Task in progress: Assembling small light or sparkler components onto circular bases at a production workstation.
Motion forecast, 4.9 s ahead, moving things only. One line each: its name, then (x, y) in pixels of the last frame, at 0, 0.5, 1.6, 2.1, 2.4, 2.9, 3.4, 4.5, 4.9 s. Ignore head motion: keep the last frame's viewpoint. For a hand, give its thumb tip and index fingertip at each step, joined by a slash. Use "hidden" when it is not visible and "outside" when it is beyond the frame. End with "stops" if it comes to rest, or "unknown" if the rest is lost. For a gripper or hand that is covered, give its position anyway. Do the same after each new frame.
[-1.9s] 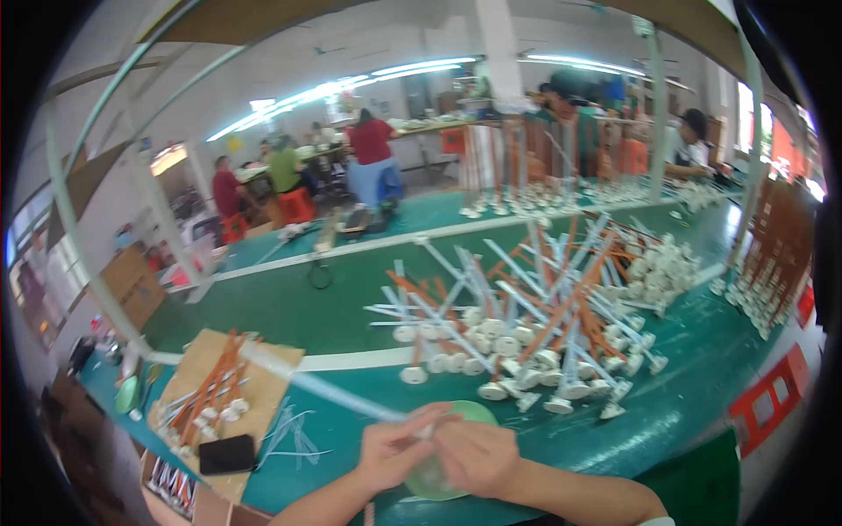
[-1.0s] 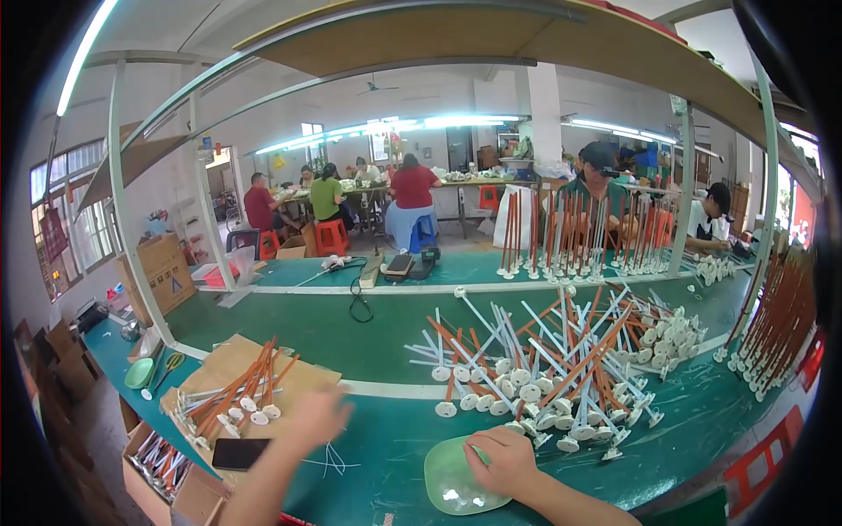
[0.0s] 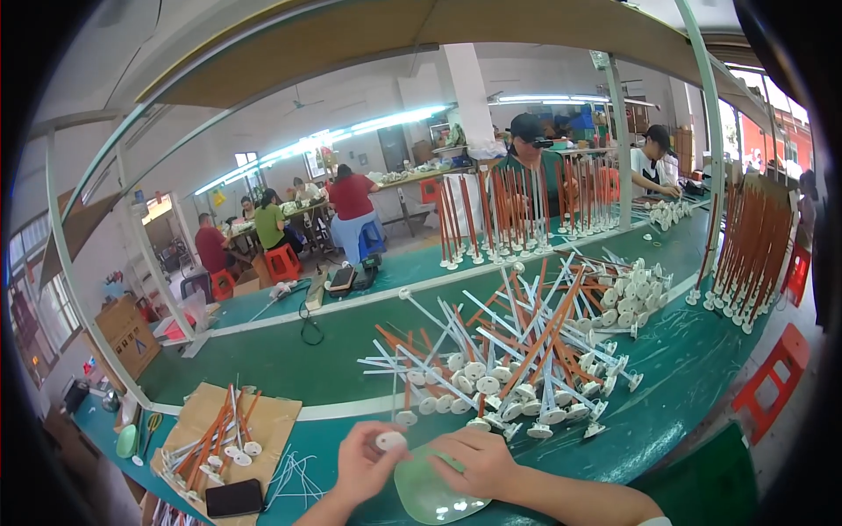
LED strip on round white base: (393, 398) (405, 400) (398, 408) (398, 406) (402, 410) (392, 402) (399, 403) (334, 437) (228, 364)
left hand: (399, 444)/(388, 420) (423, 482)/(423, 434) (422, 459)/(430, 446) (422, 463)/(422, 443) (432, 474)/(427, 451) (416, 463)/(403, 443) (416, 465)/(408, 442) (419, 467)/(420, 444) (242, 413)/(243, 414)
right hand: (437, 457)/(435, 449) (433, 477)/(429, 468) (451, 499)/(449, 486) (449, 474)/(442, 468) (446, 473)/(444, 458) (435, 470)/(431, 457) (434, 468)/(431, 462) (437, 470)/(432, 461) (435, 462)/(438, 447)

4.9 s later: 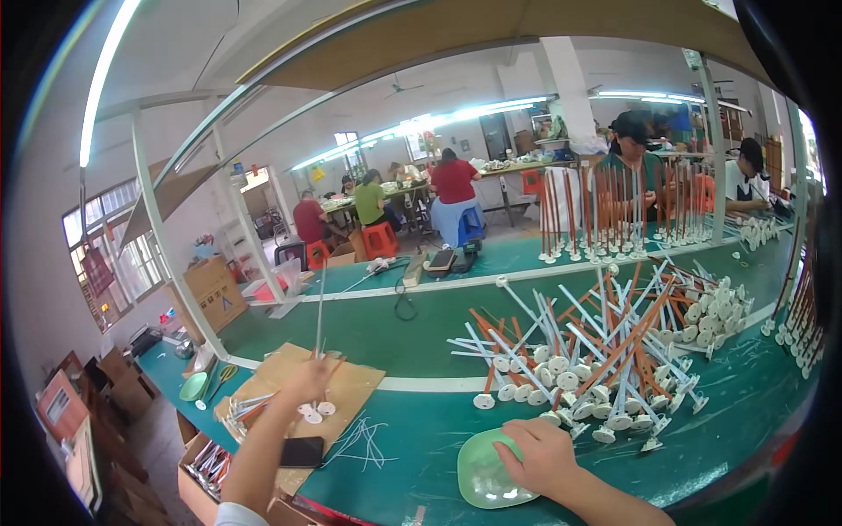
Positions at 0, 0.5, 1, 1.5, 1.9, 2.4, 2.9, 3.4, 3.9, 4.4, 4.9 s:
LED strip on round white base: (320, 329) (319, 384) stops
LED strip on round white base: (489, 376) (489, 376) (466, 383) (491, 397) (471, 387) (449, 382) (455, 398) (460, 399) (466, 399) (455, 400) (443, 395)
left hand: (323, 376)/(323, 377) (406, 387)/(404, 377) (458, 431)/(460, 413) (493, 463)/(509, 435) (487, 465)/(500, 435) (480, 444)/(484, 423) (485, 450)/(486, 434) (489, 466)/(486, 447) (487, 464)/(482, 449) (478, 449)/(479, 435) (487, 456)/(486, 410)
right hand: (500, 446)/(507, 431) (503, 447)/(509, 439) (500, 449)/(505, 443) (493, 454)/(497, 440) (492, 458)/(495, 447) (495, 449)/(495, 439) (500, 484)/(493, 477) (495, 458)/(494, 447) (495, 454)/(494, 442) (489, 456)/(491, 449) (503, 455)/(500, 447)

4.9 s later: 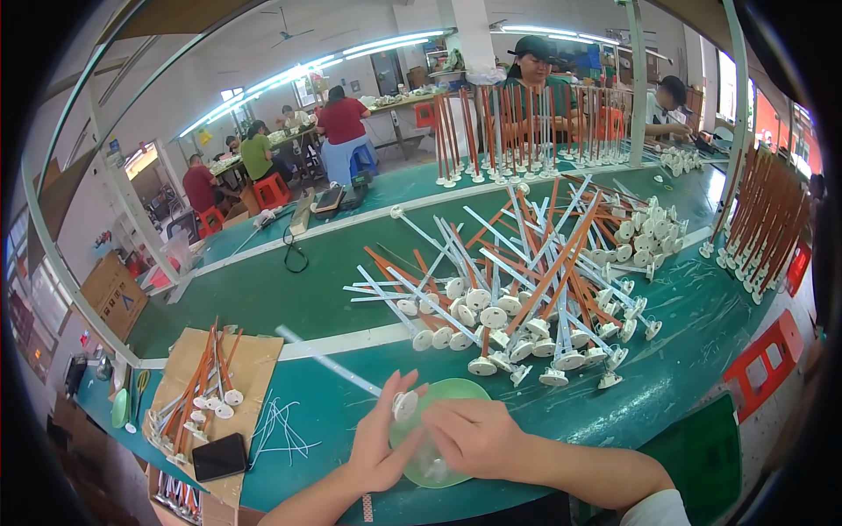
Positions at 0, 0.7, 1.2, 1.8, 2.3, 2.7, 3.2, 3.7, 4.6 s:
LED strip on round white base: (339, 368) (326, 418) (330, 428) (338, 423) (329, 417) (332, 418) (335, 410) (248, 367) (207, 378)
left hand: (420, 427)/(401, 373) (410, 438)/(408, 395) (409, 434)/(403, 392) (409, 440)/(402, 397) (409, 441)/(403, 397) (411, 444)/(407, 399) (409, 438)/(403, 394) (378, 403)/(385, 376) (454, 386)/(449, 356)
right hand: (438, 425)/(431, 417) (436, 442)/(423, 419) (437, 439)/(422, 416) (432, 441)/(415, 420) (427, 433)/(421, 423) (430, 438)/(422, 429) (427, 435)/(420, 425) (427, 420)/(427, 409) (423, 452)/(420, 449)

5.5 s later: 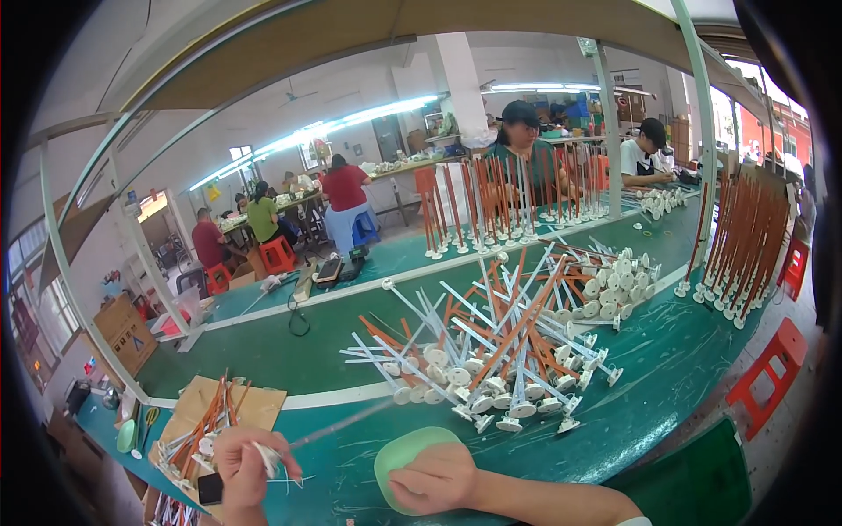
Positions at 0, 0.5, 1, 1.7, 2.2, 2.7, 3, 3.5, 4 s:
LED strip on round white base: (335, 427) (378, 391) (388, 394) (378, 387) (355, 358) (371, 352) (375, 352) (159, 378) (158, 425)
left hand: (269, 451)/(292, 454) (377, 447)/(373, 426) (406, 466)/(403, 438) (403, 462)/(400, 434) (399, 464)/(391, 437) (404, 464)/(394, 453) (401, 457)/(402, 440) (182, 422)/(182, 420) (187, 472)/(174, 463)
right hand: (396, 479)/(395, 476) (405, 452)/(402, 433) (409, 456)/(404, 446) (405, 456)/(396, 445) (403, 465)/(396, 452) (405, 460)/(403, 450) (416, 450)/(415, 444) (426, 445)/(425, 438) (427, 432)/(424, 426)

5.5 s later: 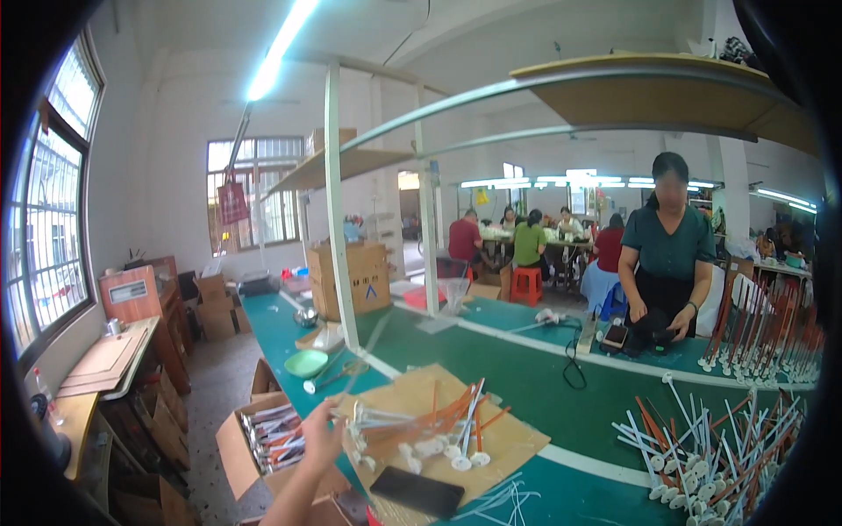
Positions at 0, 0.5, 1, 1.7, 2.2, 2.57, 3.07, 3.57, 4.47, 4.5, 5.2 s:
LED strip on round white base: (358, 363) (325, 370) (337, 374) stops
LED strip on round white base: hidden hidden (750, 455) (763, 458) hidden (745, 466) (699, 433) (704, 459) (648, 454) (648, 454) (634, 477)
left hand: (345, 419)/(336, 406) (310, 397)/(306, 391) (316, 383)/(306, 370) (645, 505)/(645, 493) (631, 512)/(633, 504) outside/(654, 525) outside outside (635, 524)/(646, 505) (635, 525)/(646, 506) outside/(648, 512)
right hand: outside outside outside (679, 519)/(688, 510) (715, 489)/(712, 491) (683, 513)/(683, 514) outside outside outside outside outside

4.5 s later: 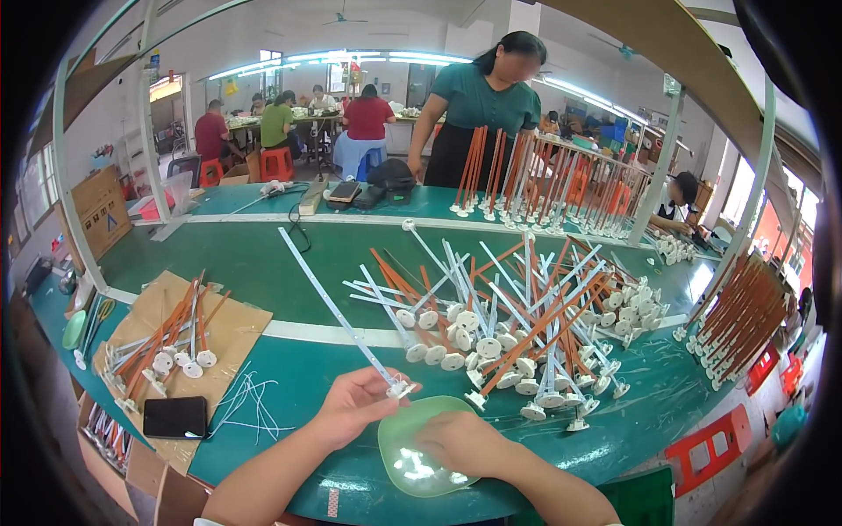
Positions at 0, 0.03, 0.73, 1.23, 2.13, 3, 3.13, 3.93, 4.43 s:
LED strip on round white base: (339, 316) (339, 315) (327, 350) (333, 364) (332, 375) (335, 381) (337, 380) (187, 271) (192, 350)
left hand: (395, 403)/(403, 376) (396, 404)/(404, 377) (402, 419)/(407, 386) (404, 428)/(405, 394) (400, 426)/(402, 392) (396, 426)/(391, 399) (396, 425)/(391, 398) (207, 326)/(192, 317) outside
right hand: (422, 447)/(421, 443) (423, 445)/(422, 442) (424, 420)/(425, 413) (422, 424)/(422, 415) (428, 424)/(428, 418) (424, 436)/(424, 415) (427, 428)/(425, 420) (432, 406)/(439, 397) (433, 409)/(439, 409)

